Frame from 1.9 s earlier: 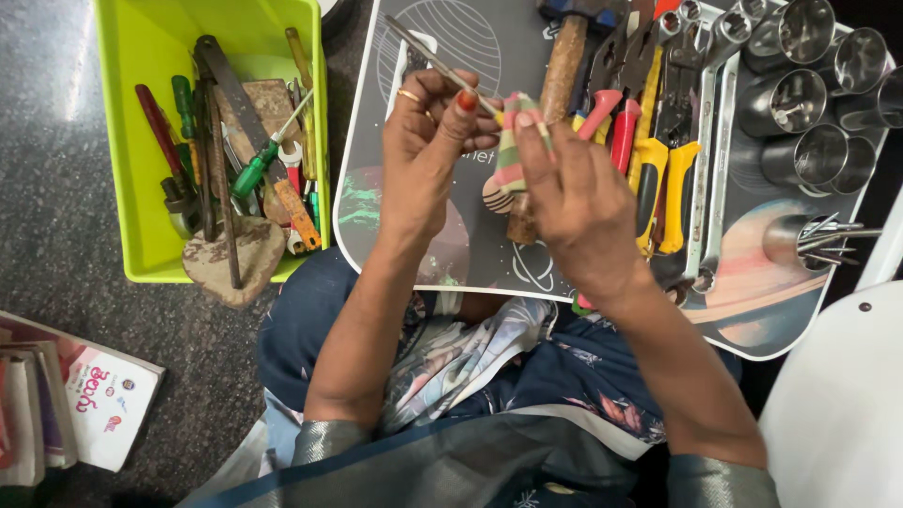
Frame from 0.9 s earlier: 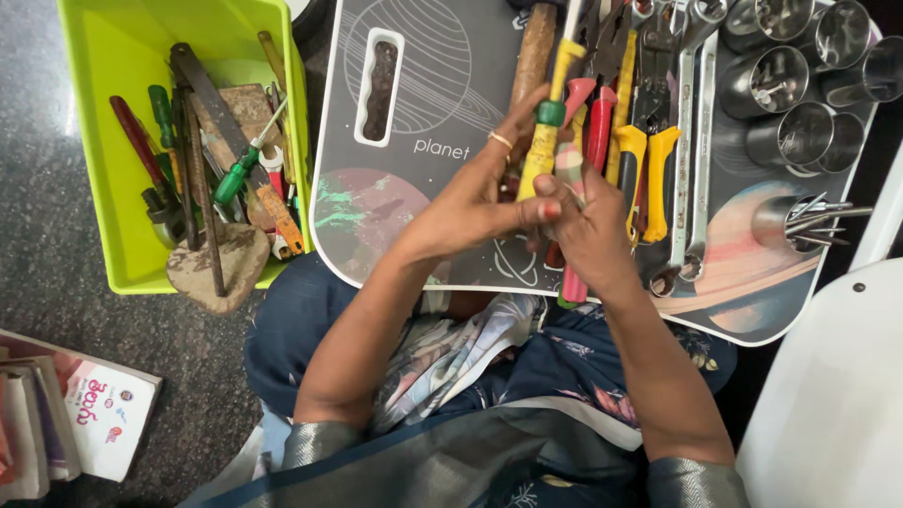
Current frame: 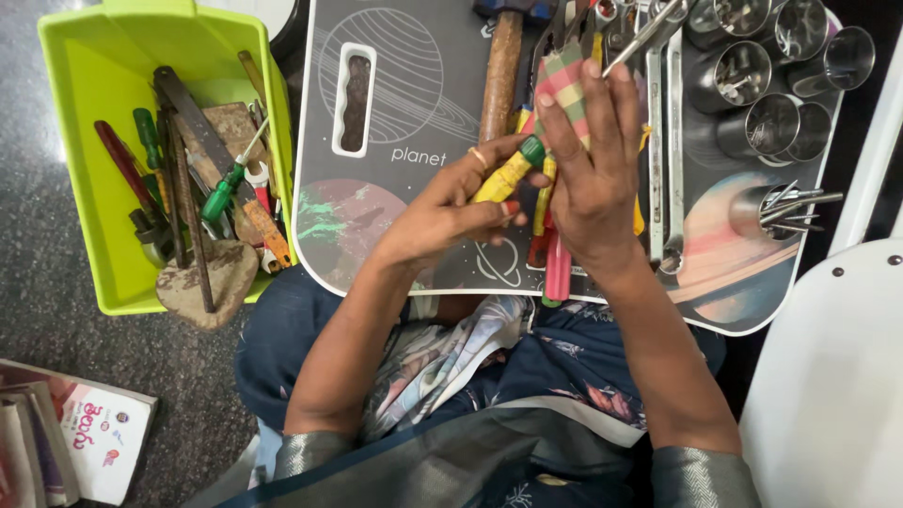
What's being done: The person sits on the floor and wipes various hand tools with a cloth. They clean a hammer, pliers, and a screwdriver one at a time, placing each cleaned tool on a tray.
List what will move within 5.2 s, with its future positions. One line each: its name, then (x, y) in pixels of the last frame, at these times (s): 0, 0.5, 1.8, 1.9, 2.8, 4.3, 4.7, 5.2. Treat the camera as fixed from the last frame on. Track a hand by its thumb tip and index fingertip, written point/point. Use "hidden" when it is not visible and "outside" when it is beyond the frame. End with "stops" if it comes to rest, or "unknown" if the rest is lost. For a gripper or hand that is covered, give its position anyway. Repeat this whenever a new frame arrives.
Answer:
yellow screwdriver with green collar: (539, 143) (567, 140) (585, 84) (581, 84) (502, 122) (482, 129) (548, 153) (581, 157)
pink and green checked cloth: (562, 96) (633, 61) (579, 133) (574, 140) (533, 168) (573, 167) (564, 135) (602, 137)
left hand: (510, 208)/(523, 137) (514, 211)/(535, 151) (529, 214)/(540, 167) (524, 211)/(534, 179) (475, 167)/(475, 122) (507, 177)/(505, 132) (537, 210)/(533, 170) (543, 219)/(540, 183)
right hand: (582, 135)/(563, 92) (638, 116)/(625, 59) (535, 160)/(548, 119) (534, 159)/(556, 111) (518, 194)/(536, 125) (609, 157)/(571, 147) (566, 123)/(560, 108) (624, 112)/(615, 101)

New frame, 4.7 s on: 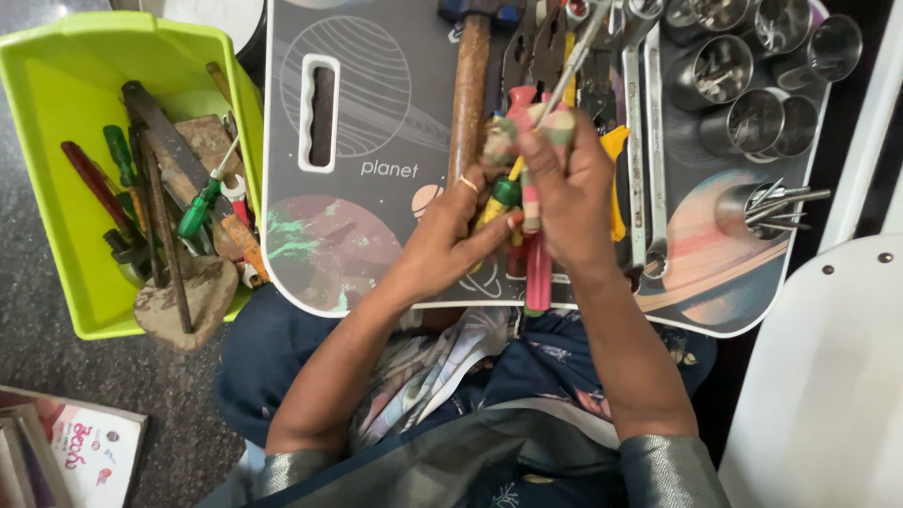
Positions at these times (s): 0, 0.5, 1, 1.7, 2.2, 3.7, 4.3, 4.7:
yellow screwdriver with green collar: (522, 161) (555, 164) (545, 144) (569, 196) (522, 119) (476, 92) stops
pink and green checked cloth: (533, 144) (574, 144) (619, 161) (586, 169) (670, 178) (537, 305) (537, 296) (540, 282)
pink-handled screwdriver: (538, 272) (538, 272) (538, 272) (538, 272) (538, 272) (527, 256) (527, 242) (532, 229)
left hand: (513, 218)/(508, 178) (520, 227)/(516, 191) (499, 211)/(496, 181) (539, 241)/(535, 195) (483, 191)/(482, 154) (449, 146)/(446, 129) (452, 148)/(450, 130) (455, 149)/(453, 131)
right hand: (534, 134)/(529, 116) (593, 119)/(586, 107) (613, 163)/(639, 109) (610, 183)/(585, 147) (676, 166)/(694, 127) (511, 306)/(536, 249) (511, 294)/(538, 237) (517, 284)/(540, 228)

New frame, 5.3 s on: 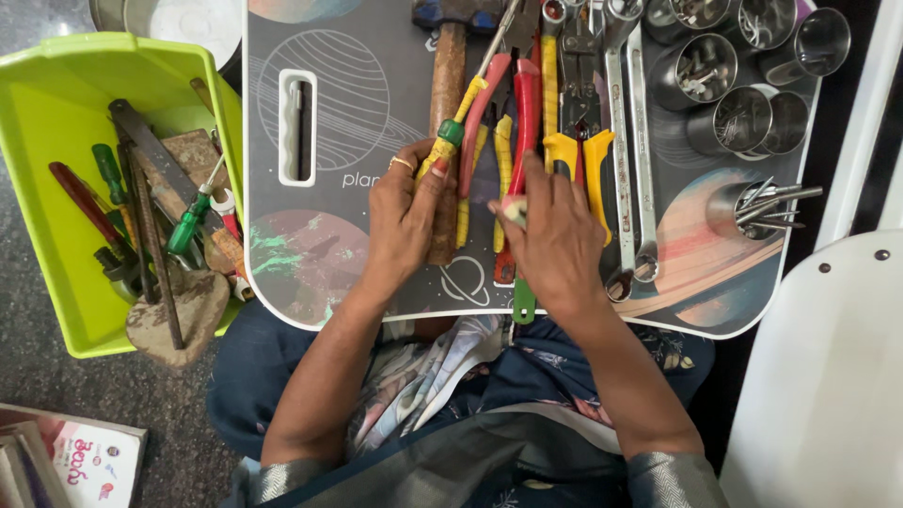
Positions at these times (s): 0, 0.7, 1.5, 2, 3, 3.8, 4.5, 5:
yellow screwdriver with green collar: (464, 106) (465, 104) (467, 105) (468, 107) (489, 118) (513, 146) (498, 137) (514, 142)
pink and green checked cloth: (514, 209) (546, 221) (547, 296) (554, 277) (646, 71) (558, 130) (500, 145) (502, 167)
pink-handled screwdriver: (525, 226) (520, 257) (523, 252) (516, 231) stops
red and pink handled pliers: (515, 63) (512, 78) (498, 114) stops
left hand: (439, 161)/(442, 144) (440, 157)/(441, 146) (441, 159)/(444, 147) (441, 160)/(444, 148) (449, 185)/(458, 163) (459, 187)/(487, 207) (481, 208)/(467, 174) (481, 198)/(497, 181)
right hand: (494, 211)/(527, 159) (523, 215)/(547, 168) (518, 304)/(551, 253) (540, 277)/(552, 238) (666, 35)/outside (594, 69)/(575, 43) (521, 130)/(507, 100) (485, 181)/(490, 133)

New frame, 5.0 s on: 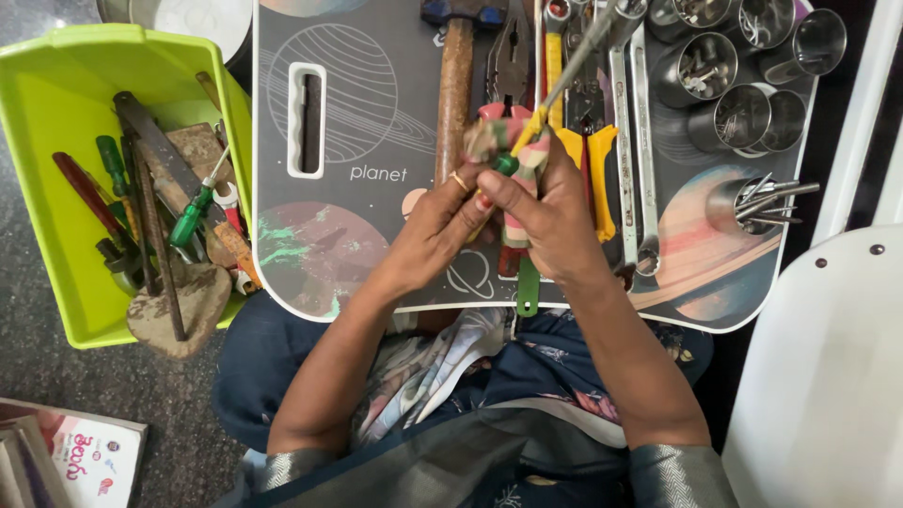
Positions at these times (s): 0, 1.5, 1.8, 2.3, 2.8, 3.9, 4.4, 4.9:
yellow screwdriver with green collar: (525, 138) (461, 102) (500, 116) (530, 156) (536, 169) (541, 169) (544, 169) (585, 133)
pink and green checked cloth: (514, 162) (505, 183) (552, 166) (659, 97) (558, 170) (582, 163) (579, 166) (586, 160)
left hand: (490, 194)/(505, 177) (484, 203)/(455, 111) (473, 189)/(473, 135) (481, 204)/(503, 175) (480, 208)/(512, 221) (501, 224)/(484, 186) (503, 205)/(498, 191) (514, 229)/(503, 195)
right hand: (496, 176)/(501, 129) (491, 187)/(499, 152) (554, 159)/(527, 140) (669, 90)/(685, 54) (575, 152)/(554, 136) (585, 136)/(577, 115) (584, 135)/(570, 127) (580, 138)/(571, 123)

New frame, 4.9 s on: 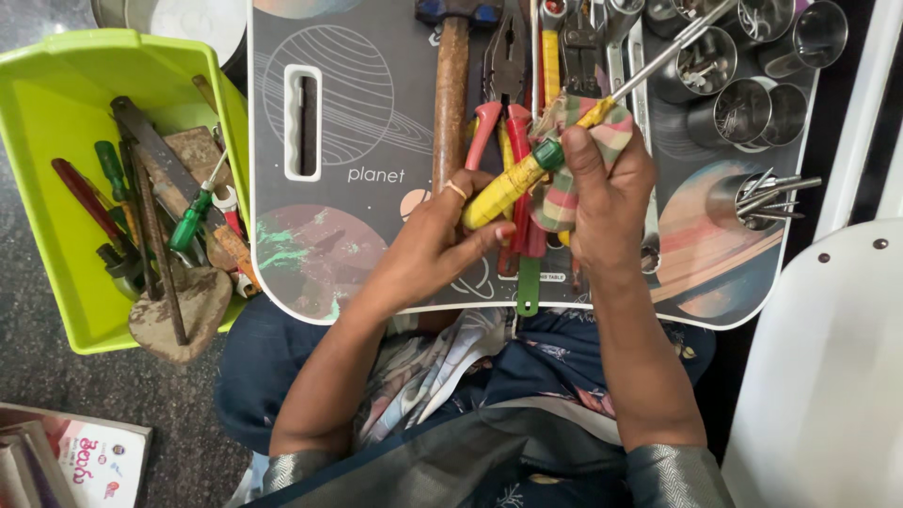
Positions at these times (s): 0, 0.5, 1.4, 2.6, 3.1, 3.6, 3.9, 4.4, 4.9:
yellow screwdriver with green collar: (577, 128) (545, 153) (506, 118) (432, 128) (477, 143) (485, 153) (499, 166) (518, 144) (521, 158)
pink and green checked cloth: (578, 155) (530, 212) (515, 185) (488, 205) (514, 143) (521, 144) (572, 116) (556, 140) (558, 155)
left hand: (508, 226)/(496, 192) (479, 240)/(509, 259) (495, 228)/(480, 216) (451, 192)/(439, 116) (475, 183)/(483, 151) (468, 187)/(482, 166) (471, 191)/(493, 181) (486, 212)/(497, 178) (472, 201)/(499, 188)
right hand: (572, 133)/(563, 119) (519, 213)/(503, 183) (486, 169)/(485, 144) (458, 203)/(450, 193) (499, 148)/(500, 107) (502, 130)/(503, 114) (559, 68)/(555, 51) (538, 112)/(546, 99) (544, 128)/(544, 113)

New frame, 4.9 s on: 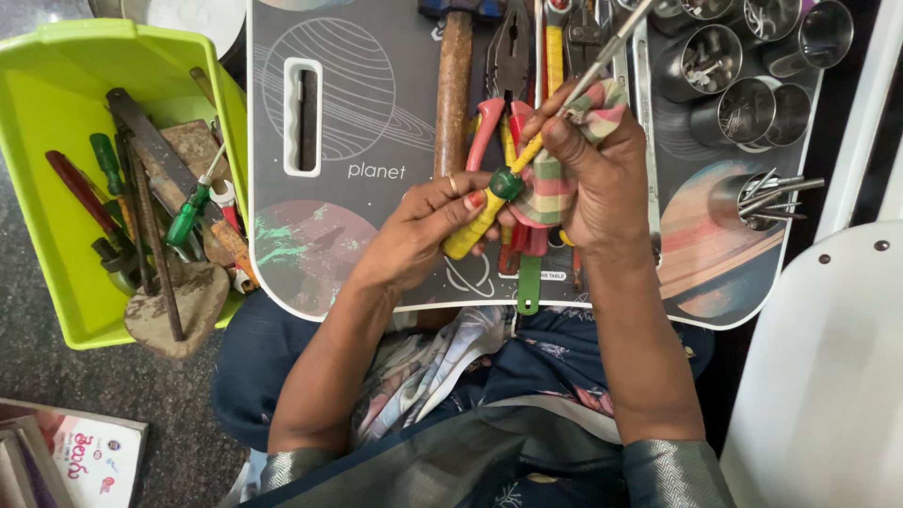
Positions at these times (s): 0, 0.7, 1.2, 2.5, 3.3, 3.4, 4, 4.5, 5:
yellow screwdriver with green collar: (526, 155) (509, 144) (514, 149) (513, 142) (531, 156) (538, 163) (519, 141) (546, 165) (550, 161)
pink and green checked cloth: (564, 152) (570, 122) (600, 105) (502, 135) (547, 134) (559, 139) (674, 120) (628, 135) (629, 127)
left hand: (476, 199)/(503, 185) (471, 196)/(467, 169) (473, 196)/(477, 175) (464, 178)/(479, 179) (486, 198)/(466, 173) (494, 208)/(479, 168) (490, 195)/(472, 172) (505, 209)/(497, 179) (503, 202)/(507, 177)
right hand: (550, 125)/(550, 110) (561, 120)/(555, 86) (619, 86)/(612, 48) (500, 186)/(508, 113) (549, 148)/(546, 104) (561, 152)/(560, 112) (676, 112)/(704, 76) (634, 152)/(624, 107) (621, 166)/(613, 105)

